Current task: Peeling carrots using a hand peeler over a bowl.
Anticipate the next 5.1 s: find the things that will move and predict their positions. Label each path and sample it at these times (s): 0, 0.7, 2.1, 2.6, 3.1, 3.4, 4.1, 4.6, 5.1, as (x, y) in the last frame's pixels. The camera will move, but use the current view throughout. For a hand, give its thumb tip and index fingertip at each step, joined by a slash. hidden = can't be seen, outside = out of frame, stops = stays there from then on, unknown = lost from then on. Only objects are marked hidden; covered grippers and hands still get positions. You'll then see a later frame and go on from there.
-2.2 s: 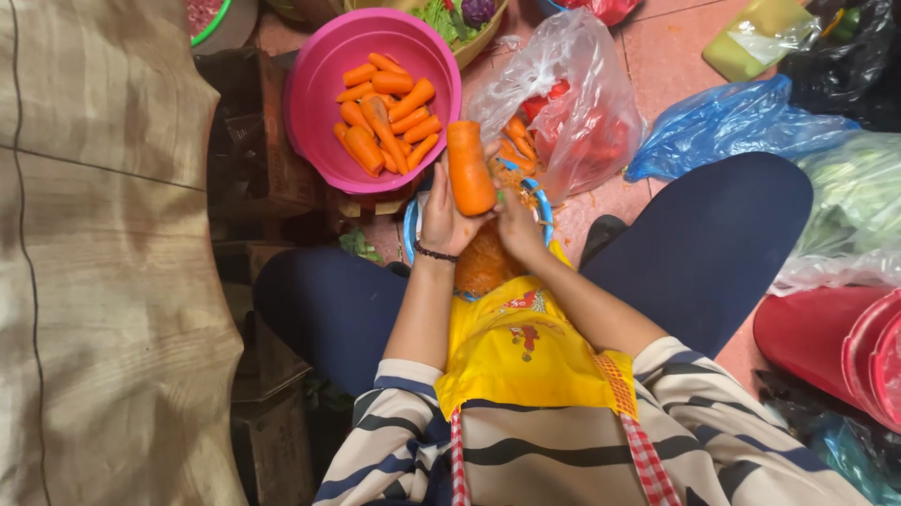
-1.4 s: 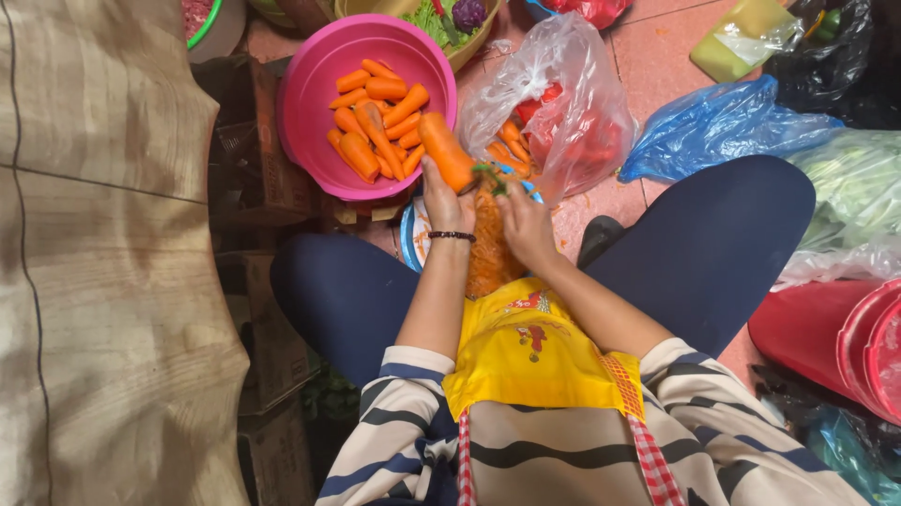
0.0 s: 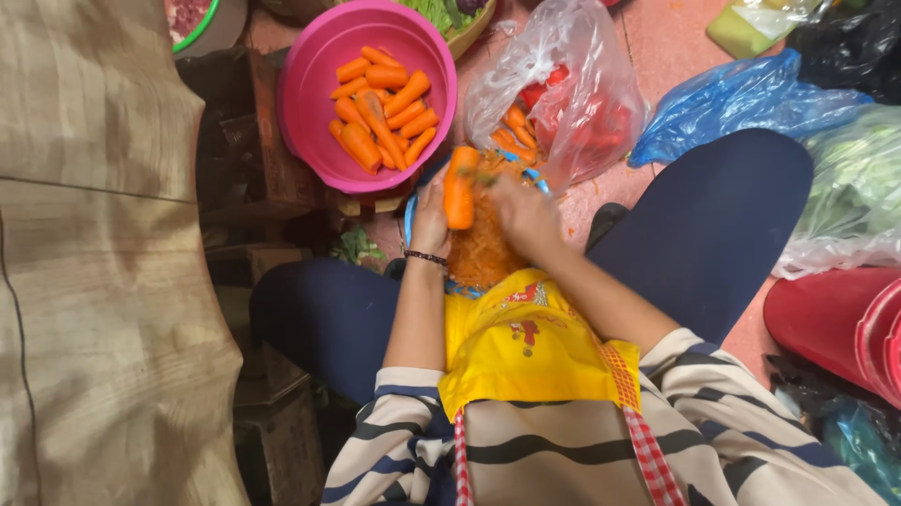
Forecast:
thick orange carrot: (460, 187) (456, 188) (458, 196) (464, 195) (441, 189) (435, 185) (456, 192) (453, 189) (461, 203)
green hand peeler: (480, 176) (458, 212) (470, 182) (489, 171) (491, 171) (459, 204) (477, 177) (463, 212) (502, 157)
left hand: (437, 176)/(451, 160) (434, 177)/(443, 163) (432, 182)/(446, 173) (438, 184)/(448, 171) (416, 182)/(436, 175) (409, 183)/(430, 181) (429, 179)/(440, 159) (428, 178)/(436, 158) (439, 186)/(453, 166)
right hand: (499, 198)/(504, 201) (469, 222)/(481, 222) (487, 198)/(495, 202) (503, 196)/(510, 193) (511, 193)/(505, 177) (478, 215)/(472, 205) (495, 192)/(489, 178) (482, 217)/(477, 206) (512, 174)/(513, 164)

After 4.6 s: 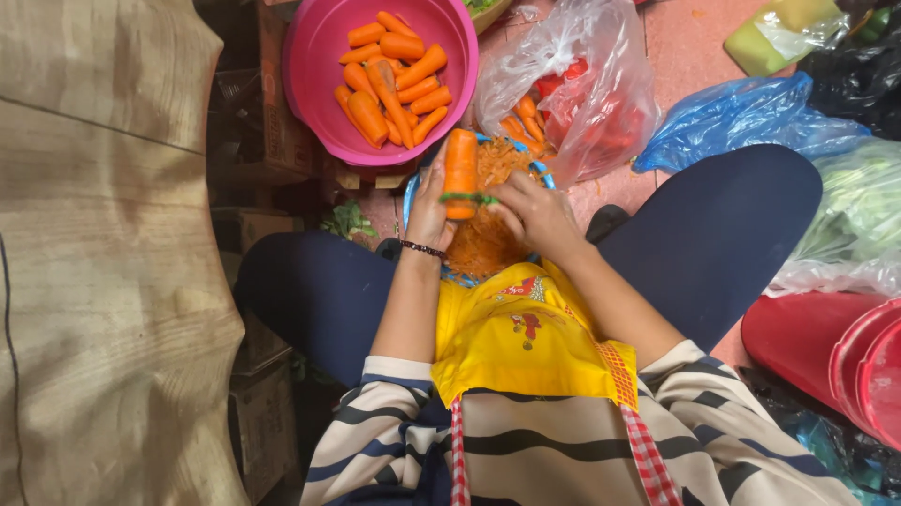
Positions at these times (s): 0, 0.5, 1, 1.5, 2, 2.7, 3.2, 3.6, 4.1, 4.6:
thick orange carrot: (460, 174) (469, 189) (462, 179) (493, 193) (462, 176) (446, 171) (460, 184) (456, 176) (460, 190) (466, 184)
green hand peeler: (472, 198) (516, 145) (475, 201) (553, 125) (489, 157) (471, 193) (490, 151) (484, 170) (484, 161) (504, 145)
left hand: (436, 161)/(444, 140) (447, 170)/(462, 150) (430, 163)/(451, 146) (453, 165)/(496, 155) (438, 164)/(458, 154) (423, 160)/(439, 155) (437, 166)/(454, 158) stops
right hand: (491, 205)/(486, 194) (526, 163)/(527, 153) (488, 208)/(504, 209) (518, 147)/(550, 138) (498, 179)/(509, 182) (485, 207)/(495, 206) (503, 173)/(513, 176) (499, 189)/(509, 190) (498, 180)/(507, 181) (516, 166)/(518, 163)

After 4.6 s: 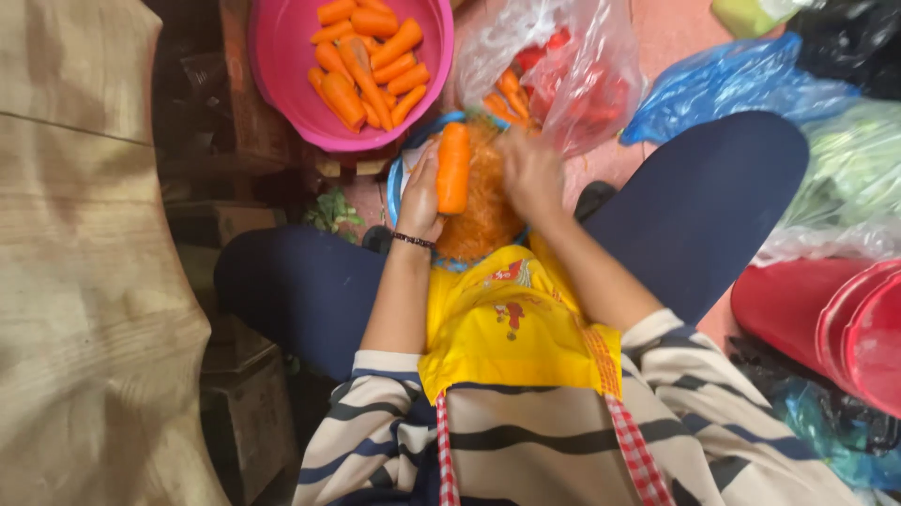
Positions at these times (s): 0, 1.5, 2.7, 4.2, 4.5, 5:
thick orange carrot: (453, 169) (407, 160) (439, 158) (448, 175) (446, 175) (424, 158)
green hand peeler: (490, 126) (441, 189) (444, 198) (469, 160) (504, 110) (465, 148)
left hand: (430, 151)/(441, 138) (378, 155)/(374, 146) (414, 147)/(422, 127) (425, 159)/(437, 140) (412, 149)/(440, 142) (396, 153)/(401, 144)
right hand: (502, 149)/(505, 145) (456, 204)/(465, 197) (462, 203)/(476, 204) (488, 175)/(499, 184) (514, 137)/(513, 140) (480, 172)/(484, 167)

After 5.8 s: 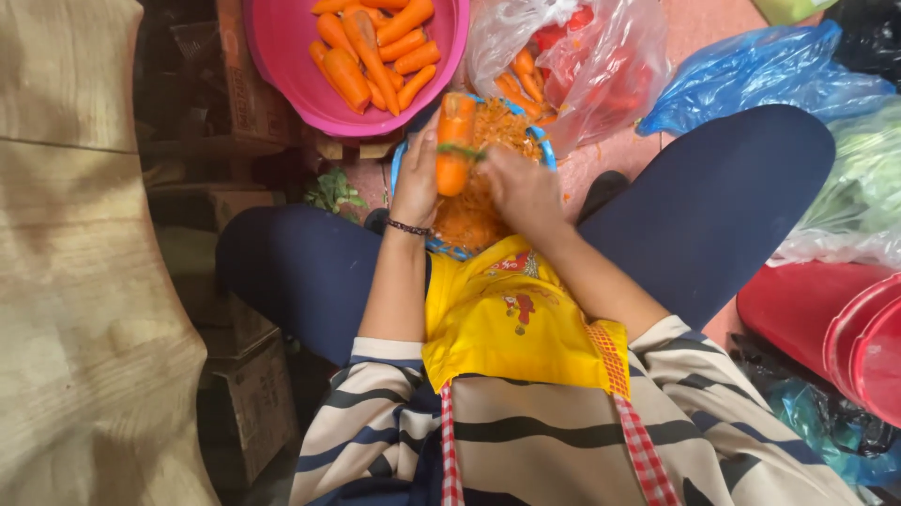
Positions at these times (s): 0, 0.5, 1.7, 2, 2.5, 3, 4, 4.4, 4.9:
thick orange carrot: (453, 143) (458, 149) (456, 160) (452, 173) (444, 150) (429, 136) (459, 153) (449, 145) (451, 154)
green hand peeler: (462, 152) (467, 153) (464, 154) (474, 139) (502, 118) (450, 168) (475, 129) (462, 155) (461, 157)
left hand: (433, 130)/(442, 107) (438, 136)/(452, 113) (437, 148)/(453, 125) (437, 153)/(452, 136) (421, 136)/(433, 124) (401, 134)/(400, 121) (435, 133)/(434, 106) (424, 134)/(421, 110) (425, 139)/(430, 121)
right hand: (481, 167)/(485, 159) (483, 171)/(493, 170) (481, 174)/(489, 172) (490, 161)/(496, 162) (514, 145)/(511, 143) (468, 186)/(478, 187) (493, 153)/(499, 149) (484, 176)/(490, 171) (475, 170)/(488, 176)

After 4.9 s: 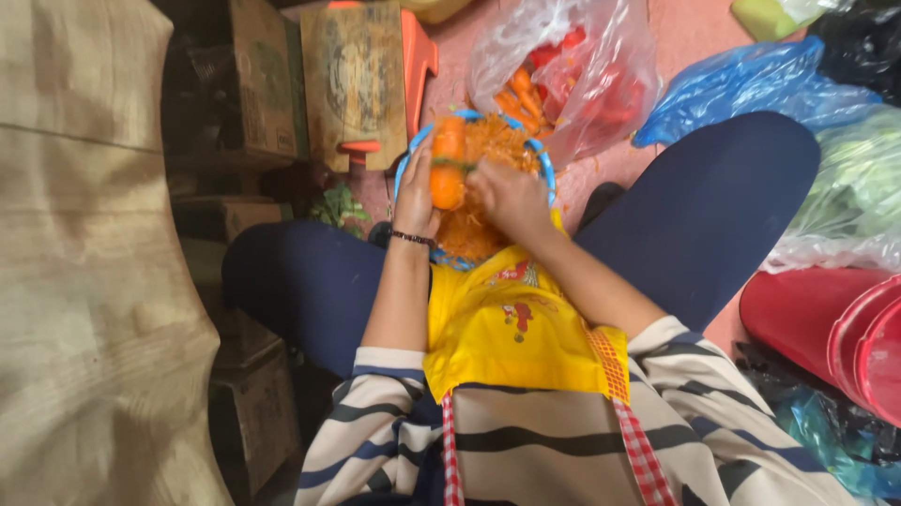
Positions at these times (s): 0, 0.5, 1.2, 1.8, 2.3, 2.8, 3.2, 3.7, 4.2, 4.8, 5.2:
thick orange carrot: (448, 164) (450, 164) (429, 146) (476, 169) (449, 158) (455, 177) (458, 167) (434, 150) (456, 172) (472, 169) (464, 168)
green hand peeler: (456, 166) (479, 116) (443, 170) (498, 96) (490, 128) (483, 127) (502, 99) (440, 180) (480, 125) (507, 114) (483, 150)
left hand: (422, 151)/(426, 133) (423, 150)/(431, 131) (403, 140)/(427, 140) (457, 155)/(462, 137) (415, 147)/(441, 134) (437, 157)/(450, 141) (434, 147)/(449, 128) (406, 143)/(413, 123) (436, 150)/(451, 133) (449, 163)/(464, 138) (438, 158)/(453, 142)
right hand: (470, 178)/(483, 183) (499, 143)/(500, 140) (459, 183)/(473, 186) (513, 120)/(521, 123) (502, 158)/(508, 160) (498, 158)/(503, 155) (515, 131)/(517, 127) (465, 194)/(462, 178) (505, 149)/(505, 145) (524, 142)/(522, 134) (499, 173)/(500, 163)

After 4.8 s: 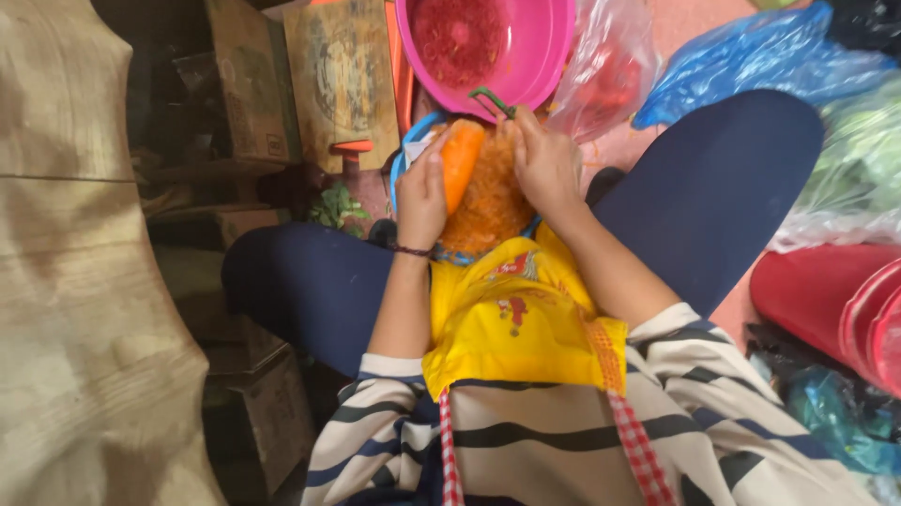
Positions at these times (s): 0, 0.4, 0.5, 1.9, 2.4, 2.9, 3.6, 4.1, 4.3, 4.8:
thick orange carrot: (459, 163) (452, 162) (439, 163) (522, 143) (530, 141) (498, 132) (500, 135) (478, 120) (473, 115) (486, 134)
green hand peeler: (494, 104) (471, 142) (483, 122) (566, 103) (590, 98) (568, 96) (570, 91) (539, 93) (520, 81) (531, 92)
pink plastic basin: (486, 37) (486, 37) (486, 37) (510, 12) outside (352, 49) stops
left hand: (435, 157)/(450, 131) (424, 152)/(439, 135) (413, 153)/(430, 141) (474, 106)/(458, 116) (431, 112)/(432, 119) (397, 127)/(413, 130) (492, 131)/(487, 117) (475, 128)/(460, 107) (470, 125)/(453, 104) (498, 144)/(466, 113)
right hand: (513, 133)/(510, 124) (488, 165)/(489, 155) (503, 151)/(505, 140) (521, 121)/(540, 115) (546, 101)/(557, 101) (531, 105)/(535, 110) (536, 95)/(529, 100) (521, 110)/(518, 104) (518, 107)/(514, 100) (522, 104)/(528, 115)

